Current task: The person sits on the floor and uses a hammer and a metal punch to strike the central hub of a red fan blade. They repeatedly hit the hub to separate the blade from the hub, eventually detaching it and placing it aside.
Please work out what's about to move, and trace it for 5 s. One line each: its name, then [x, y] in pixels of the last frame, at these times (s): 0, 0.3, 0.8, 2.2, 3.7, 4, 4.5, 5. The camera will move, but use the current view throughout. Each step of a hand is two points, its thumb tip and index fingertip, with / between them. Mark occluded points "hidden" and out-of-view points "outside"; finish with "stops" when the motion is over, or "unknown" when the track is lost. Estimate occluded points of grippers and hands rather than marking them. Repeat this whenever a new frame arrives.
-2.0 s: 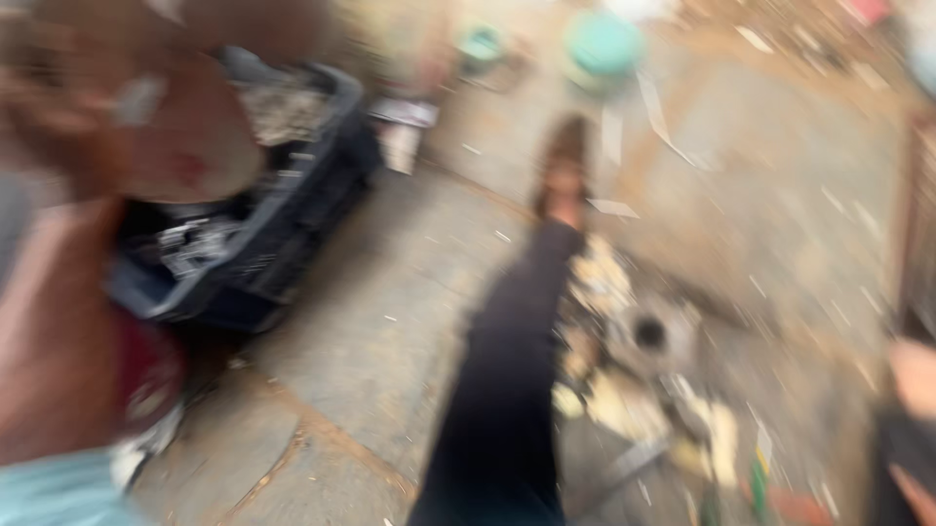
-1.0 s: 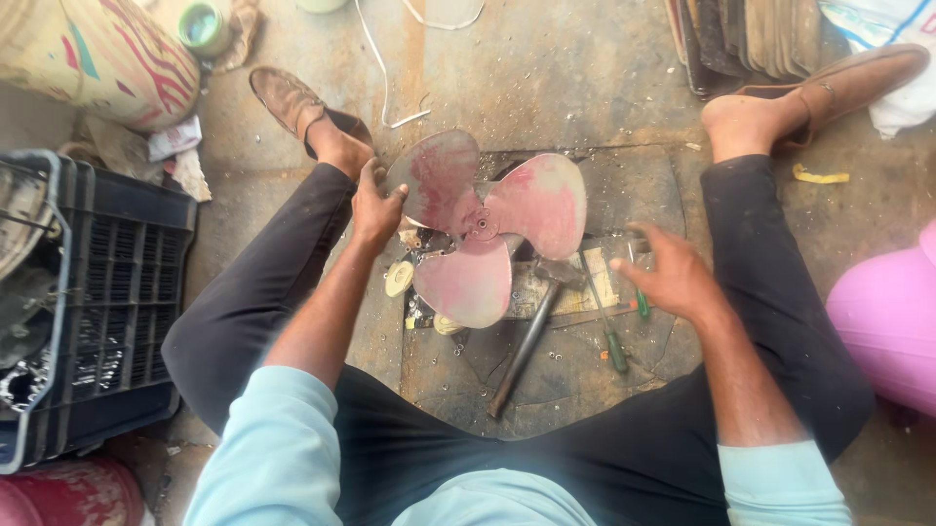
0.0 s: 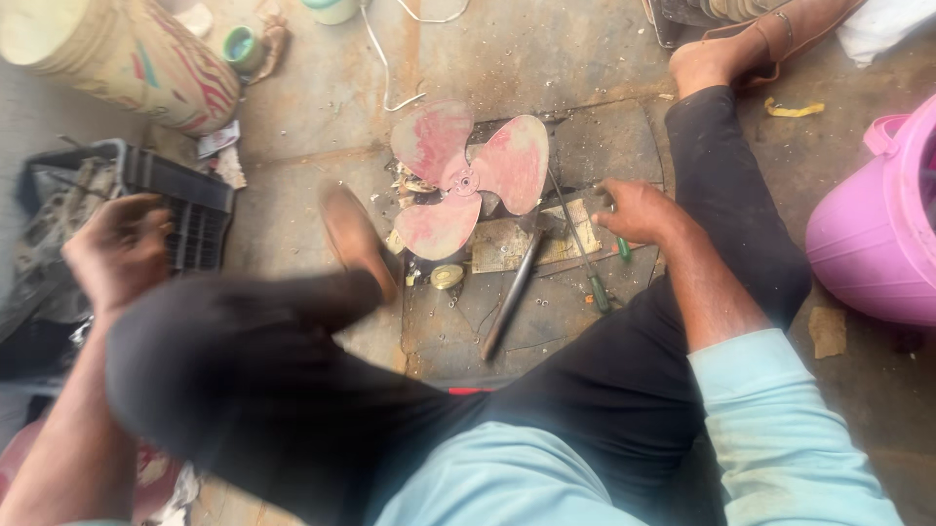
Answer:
red three-blade fan: [464, 181] [464, 181] [451, 157] [489, 203] [487, 210] [487, 202] [439, 153] [454, 205]
left hand: [157, 217]/[156, 211] [348, 227]/[365, 203] [374, 191]/[370, 168] [408, 220]/[413, 219] [411, 228]/[402, 230] [405, 218]/[401, 213] [358, 174]/[344, 164] [405, 277]/[414, 260]
right hand: [599, 217]/[602, 189] [596, 222]/[603, 196] [582, 231]/[597, 207] [606, 242]/[626, 220] [591, 245]/[615, 231] [591, 247]/[614, 231] [592, 247]/[607, 229] [593, 246]/[605, 225]

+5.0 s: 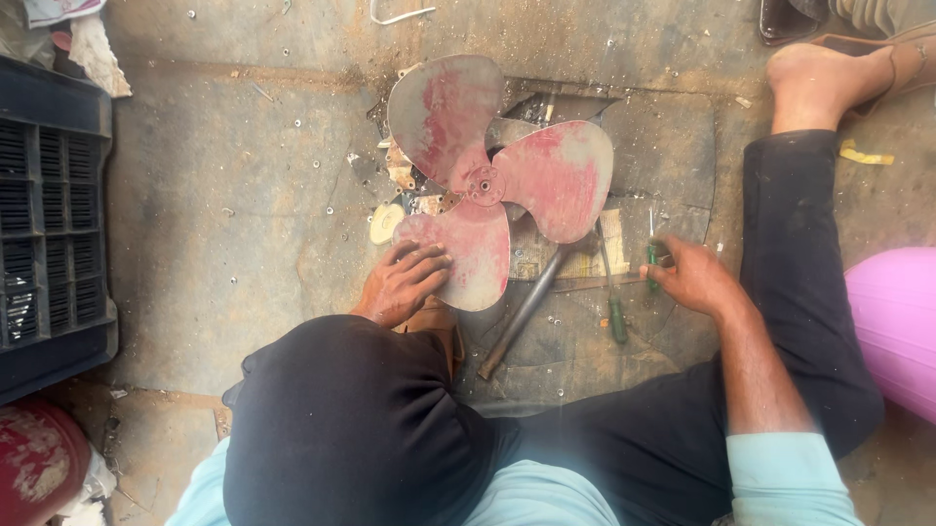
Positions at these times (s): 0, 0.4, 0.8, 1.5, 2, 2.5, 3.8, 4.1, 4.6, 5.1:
red three-blade fan: [484, 184] [486, 152] [500, 160] [507, 165] [505, 164] [515, 169] stops
metal punch: hidden hidden hidden hidden hidden hidden hidden hidden [420, 213] [371, 215]
left hand: [428, 286]/[443, 271] [423, 226]/[446, 216] [472, 244]/[493, 235] [460, 265]/[485, 244] [440, 256]/[472, 237] [426, 268]/[442, 237] [438, 260]/[422, 237] [439, 256]/[429, 230] [429, 249]/[421, 227] [369, 210]/[373, 191]
right hand: [645, 270]/[657, 241] [647, 269]/[658, 244] [647, 269]/[658, 244] [647, 268]/[658, 245] [647, 270]/[659, 248] [644, 274]/[657, 248] [564, 315]/[574, 298] [565, 316]/[570, 301] [568, 313]/[575, 295] [567, 306]/[581, 286]

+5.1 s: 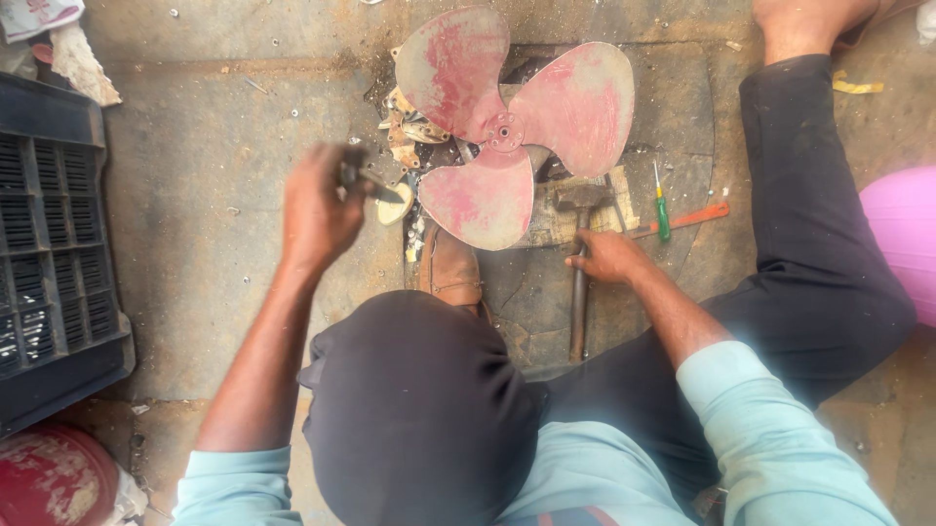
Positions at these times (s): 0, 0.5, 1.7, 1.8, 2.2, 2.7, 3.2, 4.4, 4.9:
metal hammer: [581, 259] [581, 259] [581, 259] [581, 259] [581, 259] [581, 257] [569, 269] [705, 197] [567, 243]
metal punch: [366, 184] [470, 106] [459, 106] [460, 106] [470, 107] [490, 119] [481, 131] [497, 152] [476, 159]
left hand: [363, 180]/[364, 158] [463, 107]/[456, 63] [484, 111]/[484, 100] [485, 112]/[485, 101] [488, 115]/[491, 102] [503, 129]/[499, 117] [514, 118]/[487, 144] [512, 157]/[502, 161] [489, 142]/[486, 140]
right hand: [569, 263]/[579, 243] [568, 259]/[576, 236] [568, 254]/[580, 228] [568, 255]/[580, 229] [569, 255]/[581, 230] [571, 260]/[587, 254] [556, 257]/[564, 258] [685, 273]/[674, 216] [545, 252]/[550, 261]

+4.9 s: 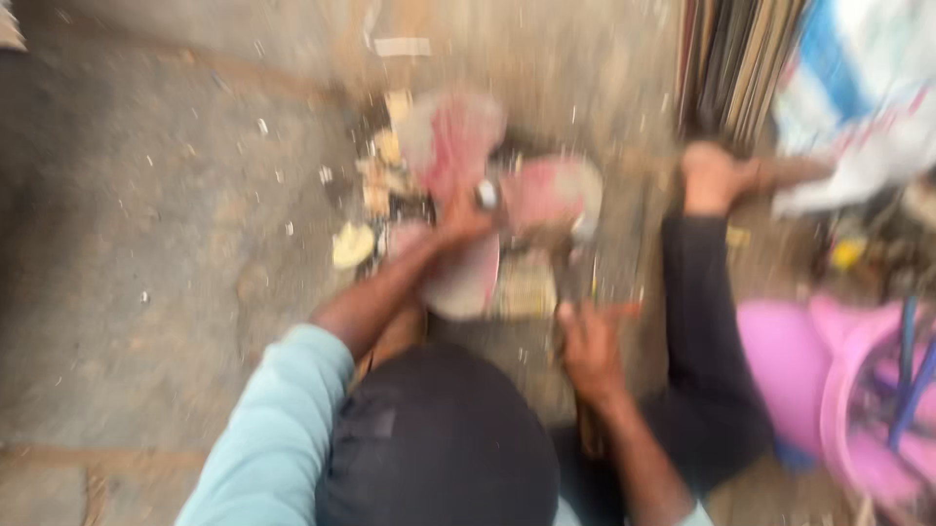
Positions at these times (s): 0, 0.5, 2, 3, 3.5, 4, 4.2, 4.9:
metal hammer: [572, 300] [591, 317] [856, 351] [594, 323] [597, 321] [594, 248] [572, 257] [581, 322]
metal punch: [486, 197] [484, 152] [513, 197] [480, 146] [503, 164] [517, 171] [505, 160] [395, 185]
left hand: [503, 185]/[500, 182] [515, 161]/[500, 171] [519, 199]/[508, 204] [507, 155]/[487, 164] [511, 170]/[504, 175] [518, 179]/[512, 180] [515, 162]/[520, 152] [426, 201]/[395, 203]
right hand: [564, 307]/[556, 313] [596, 317]/[574, 331] [632, 304]/[623, 294] [598, 322]/[576, 342] [603, 318]/[580, 339] [576, 262]/[586, 264] [572, 256]/[567, 266] [588, 314]/[568, 337]

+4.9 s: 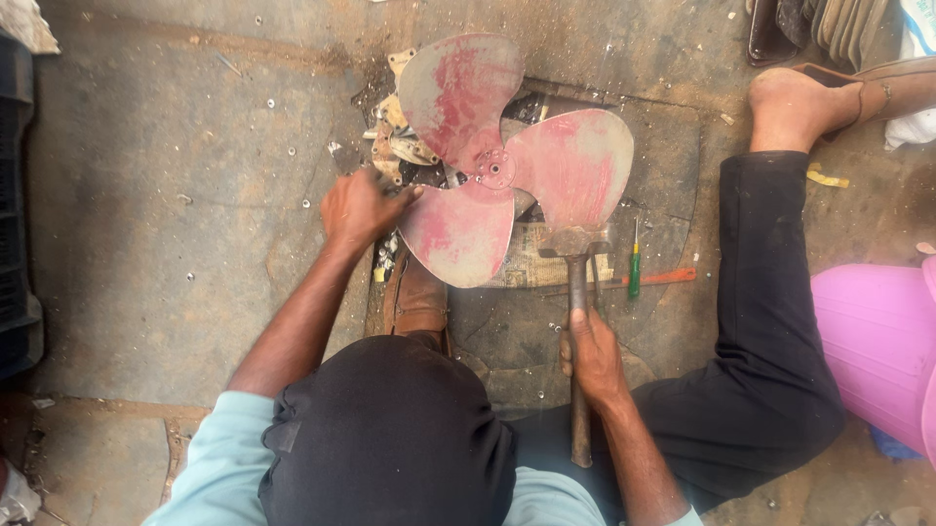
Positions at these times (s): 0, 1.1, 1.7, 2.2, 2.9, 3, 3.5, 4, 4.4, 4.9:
metal hammer: [578, 319] [564, 303] [590, 297] [589, 296] [577, 303] [573, 296] [558, 301] stops
metal punch: [383, 181] [378, 197] [409, 247] [381, 225] [363, 179] [358, 152] [328, 142] [459, 131] stops
left hand: [414, 195]/[386, 199] [406, 199]/[400, 206] [437, 258]/[429, 264] [412, 224]/[408, 229] [400, 179]/[386, 182] [396, 156]/[382, 157] [367, 117]/[364, 129] [492, 114]/[482, 142] [485, 109]/[476, 138] [492, 113]/[482, 140]
right hand: [582, 310]/[567, 334] [564, 305]/[556, 328] [592, 293]/[572, 313] [591, 293]/[571, 310] [578, 299]/[562, 316] [574, 299]/[559, 317] [560, 300]/[545, 320] stops

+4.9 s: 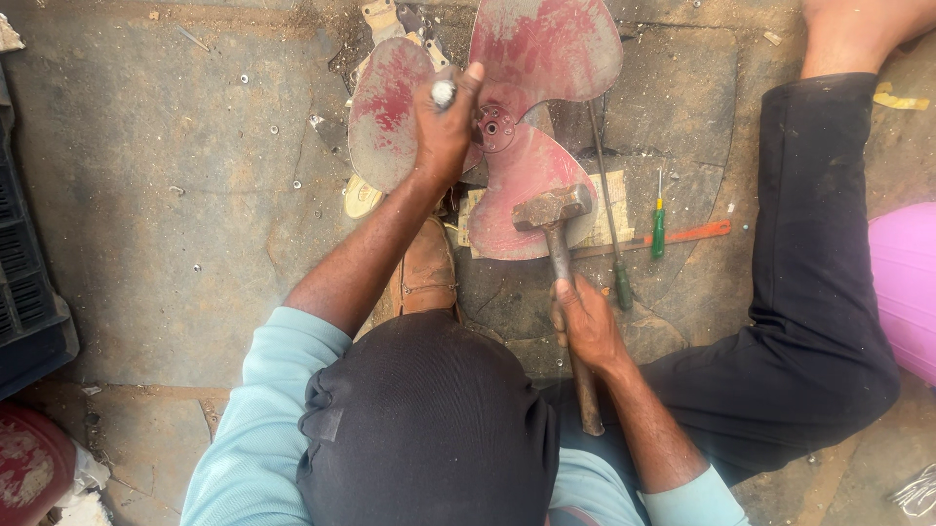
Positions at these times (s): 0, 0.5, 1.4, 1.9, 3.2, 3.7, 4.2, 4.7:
metal hammer: [565, 281] [587, 280] outside [599, 299] outside [753, 198] [598, 287] [639, 312]
metal punch: [443, 95] [494, 127] [509, 128] [462, 114] [514, 154] [512, 159] [493, 161] [309, 177]
left hand: [480, 70]/[474, 102] [524, 126]/[502, 138] [518, 127]/[507, 130] [498, 103]/[487, 114] [525, 151]/[513, 161] [525, 167]/[520, 164] [512, 155]/[503, 150] [347, 161]/[329, 164]
right hand: [562, 282]/[553, 303] [587, 290]/[576, 304] [665, 257]/[665, 264] [595, 303]/[585, 322] [771, 321]/[728, 301] [666, 302]/[667, 280] [599, 325]/[593, 320] [647, 305]/[620, 325]

